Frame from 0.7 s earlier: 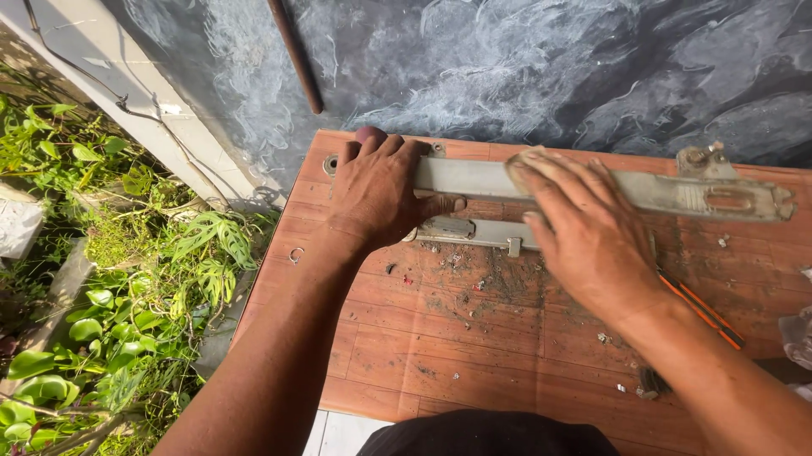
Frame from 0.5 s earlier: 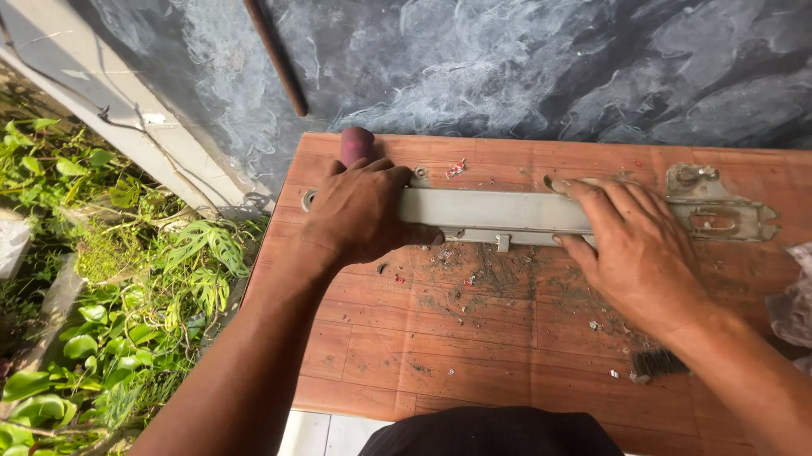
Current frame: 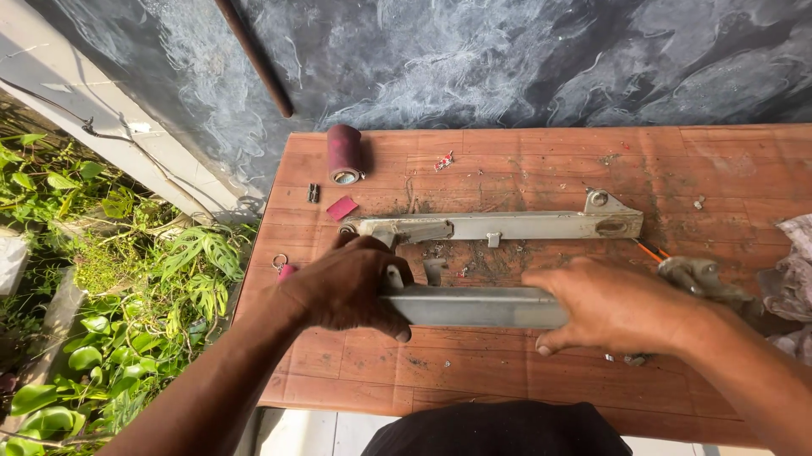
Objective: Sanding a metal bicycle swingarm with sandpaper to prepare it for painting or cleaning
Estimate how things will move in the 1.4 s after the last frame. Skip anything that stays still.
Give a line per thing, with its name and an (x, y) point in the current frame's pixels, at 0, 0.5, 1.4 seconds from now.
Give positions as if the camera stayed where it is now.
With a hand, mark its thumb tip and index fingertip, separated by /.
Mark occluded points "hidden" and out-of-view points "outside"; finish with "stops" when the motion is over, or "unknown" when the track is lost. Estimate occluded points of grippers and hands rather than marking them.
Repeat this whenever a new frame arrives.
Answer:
silver metal swingarm: (488, 272) (474, 234) (475, 203)
left hand: (399, 344)/(403, 303) (433, 301)/(430, 269) (458, 272)/(455, 243)
right hand: (552, 348)/(541, 309) (544, 285)/(527, 248) (595, 239)/(587, 228)

